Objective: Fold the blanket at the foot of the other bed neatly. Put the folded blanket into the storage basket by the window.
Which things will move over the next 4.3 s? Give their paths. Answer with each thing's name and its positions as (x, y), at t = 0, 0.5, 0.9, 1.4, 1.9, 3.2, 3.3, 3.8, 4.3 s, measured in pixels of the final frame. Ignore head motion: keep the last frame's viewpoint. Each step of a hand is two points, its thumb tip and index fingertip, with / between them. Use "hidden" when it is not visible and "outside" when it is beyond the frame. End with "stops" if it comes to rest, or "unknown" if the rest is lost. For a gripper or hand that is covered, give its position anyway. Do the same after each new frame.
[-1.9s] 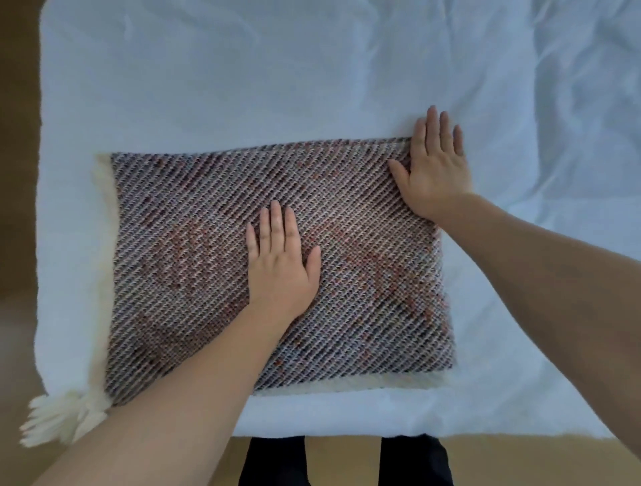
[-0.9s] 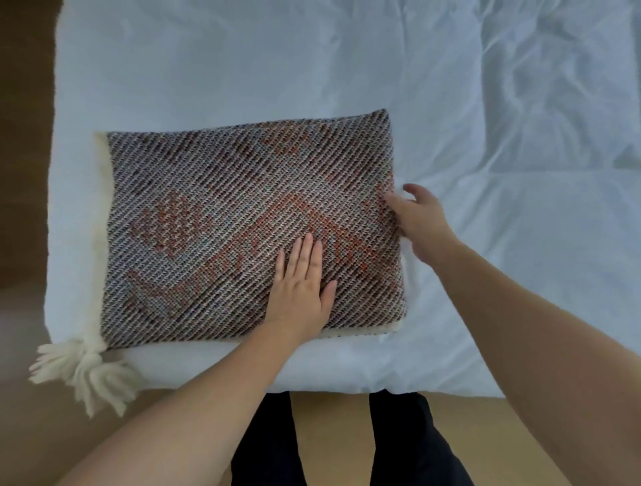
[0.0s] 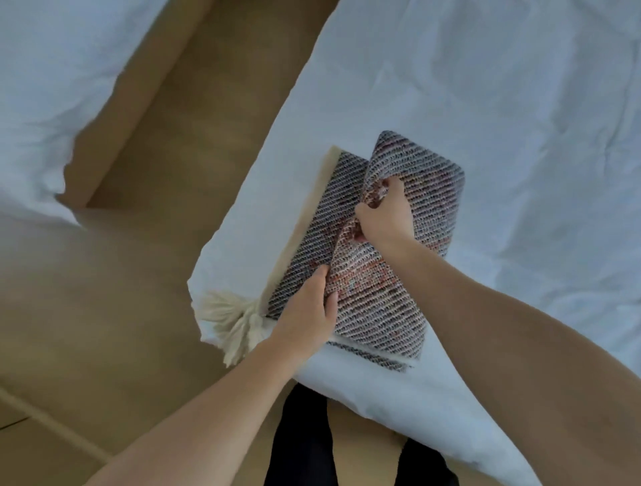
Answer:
woven patterned blanket with tassels: (371, 259) (354, 246) (351, 251) (351, 251) (351, 251) (619, 295) outside hidden hidden
left hand: (338, 287)/(328, 258) (281, 271)/(279, 249) (336, 188)/(331, 157) (358, 179)/(349, 149) (328, 256)/(314, 220) (569, 251)/(570, 222) outside unknown
right hand: (363, 204)/(383, 179) (308, 192)/(334, 177) (352, 178)/(378, 154) (385, 186)/(421, 172) (348, 282)/(389, 263) outside outside unknown

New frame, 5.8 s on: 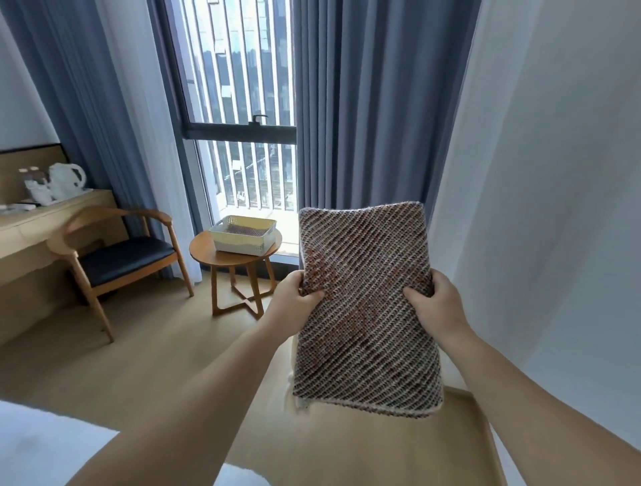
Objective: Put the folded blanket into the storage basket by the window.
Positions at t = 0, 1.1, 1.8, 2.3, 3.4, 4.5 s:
woven patterned blanket with tassels: (367, 309) (316, 213) (275, 193) (263, 182) (244, 221) (241, 227)
left hand: (324, 291)/(320, 278) (297, 204)/(291, 201) (259, 191)/(254, 187) (251, 176)/(245, 178) (235, 225)/(232, 228) (251, 228)/(240, 230)
right hand: (403, 283)/(408, 270) (329, 197)/(329, 192) (284, 181)/(284, 176) (270, 173)/(269, 171) (245, 213)/(244, 211) (253, 225)/(250, 225)

